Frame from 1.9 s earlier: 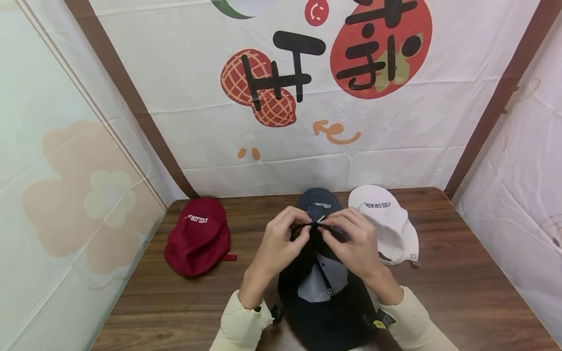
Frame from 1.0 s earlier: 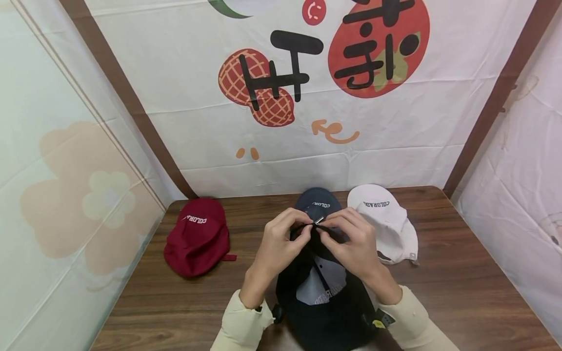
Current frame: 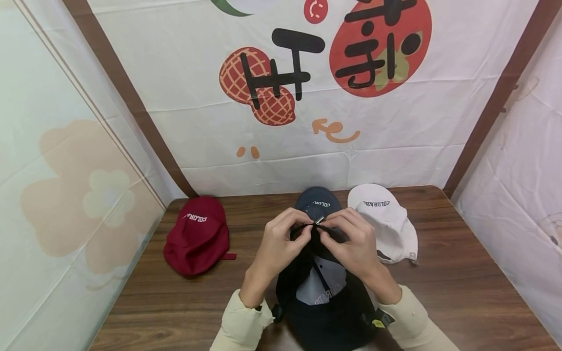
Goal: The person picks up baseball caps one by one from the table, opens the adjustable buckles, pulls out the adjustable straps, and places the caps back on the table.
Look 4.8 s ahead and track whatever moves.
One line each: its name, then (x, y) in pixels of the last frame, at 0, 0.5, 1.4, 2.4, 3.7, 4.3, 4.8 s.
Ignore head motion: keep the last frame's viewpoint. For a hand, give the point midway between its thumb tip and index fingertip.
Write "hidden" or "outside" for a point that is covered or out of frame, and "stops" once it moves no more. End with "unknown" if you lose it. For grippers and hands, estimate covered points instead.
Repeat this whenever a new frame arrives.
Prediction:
black baseball cap: (323, 292) (323, 291) (327, 290) (331, 286) (331, 287) (323, 283) (313, 276)
left hand: (300, 225) (299, 225) (286, 221) (298, 228) (305, 233) (291, 221) (277, 217)
right hand: (310, 226) (311, 226) (318, 220) (322, 215) (317, 221) (314, 223) (314, 229)

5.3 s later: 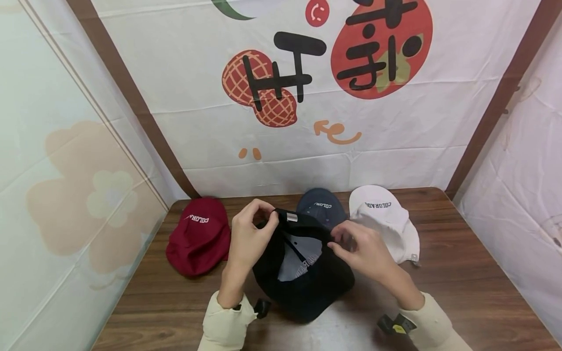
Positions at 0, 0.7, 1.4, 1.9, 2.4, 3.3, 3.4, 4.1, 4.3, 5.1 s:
black baseball cap: (303, 266) (302, 263) (323, 250) (335, 239) (345, 223) (347, 196) (347, 195) (344, 183) (344, 181) (348, 196)
left hand: (264, 212) (263, 211) (273, 207) (282, 204) (292, 196) (303, 183) (304, 183) (311, 178) (315, 179) (342, 207)
right hand: (320, 240) (321, 244) (341, 230) (356, 217) (366, 197) (369, 175) (368, 175) (368, 170) (367, 171) (366, 194)

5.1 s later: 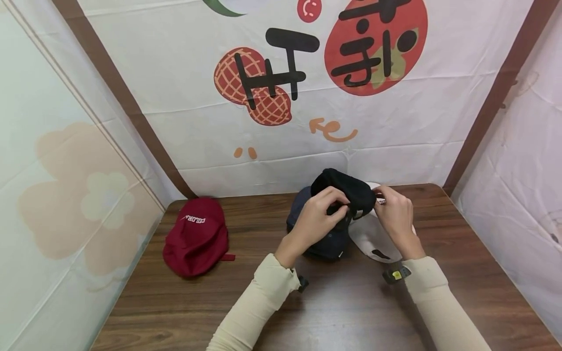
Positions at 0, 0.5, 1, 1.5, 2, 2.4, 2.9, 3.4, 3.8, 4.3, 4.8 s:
black baseball cap: (343, 195) (346, 211) (345, 214) stops
left hand: (337, 206) (345, 229) (343, 239) (344, 245) (342, 244) (336, 241) (323, 239) (301, 237) (281, 235) (264, 240) (246, 239)
right hand: (362, 192) (368, 205) (364, 205) (362, 205) (361, 206) (356, 206) (347, 207) (334, 209) (316, 220) (296, 229) (279, 232)

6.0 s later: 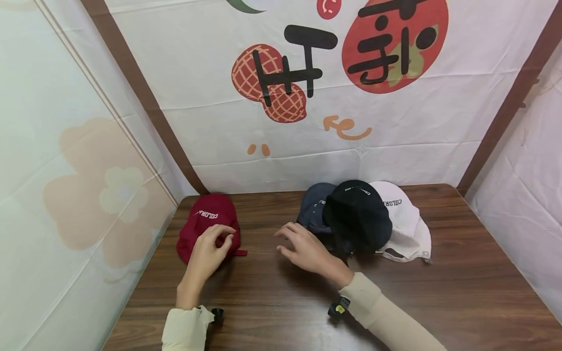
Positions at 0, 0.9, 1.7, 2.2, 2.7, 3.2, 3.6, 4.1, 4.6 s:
dark red baseball cap: (209, 232) (209, 232) (216, 231) (225, 236) (234, 241) (241, 244) (245, 248) (250, 248) (255, 248)
left hand: (222, 234) (205, 235) (202, 239) (212, 235) (222, 231) (227, 224) (232, 220) (240, 220) (245, 222)
right hand: (264, 242) (251, 245) (248, 249) (249, 251) (248, 253) (249, 254) (250, 250) (261, 227) (264, 228)

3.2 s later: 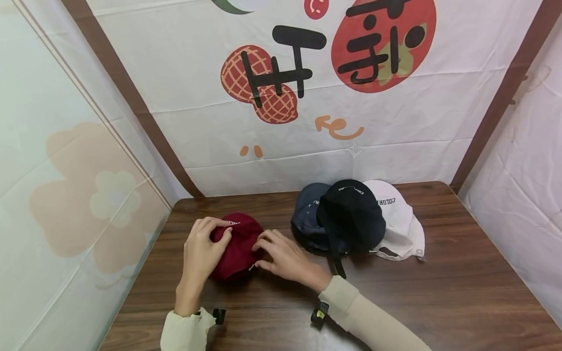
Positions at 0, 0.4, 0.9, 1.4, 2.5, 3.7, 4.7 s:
dark red baseball cap: (233, 248) (236, 251) (242, 251) (247, 251) (259, 235) (273, 215) (273, 236)
left hand: (219, 227) (224, 223) (232, 223) (237, 224) (241, 215) (245, 223) (232, 211)
right hand: (243, 256) (244, 253) (254, 229) (257, 230) (269, 219) (285, 207) (284, 213)

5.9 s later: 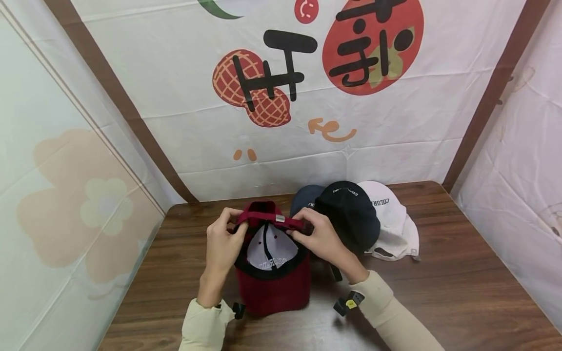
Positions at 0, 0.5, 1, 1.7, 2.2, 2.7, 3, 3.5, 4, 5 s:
dark red baseball cap: (271, 256) (285, 257) (289, 261) (293, 268) (295, 268) (296, 269) (296, 270) (297, 272) stops
left hand: (234, 217) (244, 224) (253, 224) (278, 218) (281, 216) (281, 218) (280, 219) (280, 219) (273, 217) (274, 225)
right hand: (279, 229) (282, 219) (283, 217) (282, 218) (282, 222) (283, 222) (284, 224) (285, 227) stops

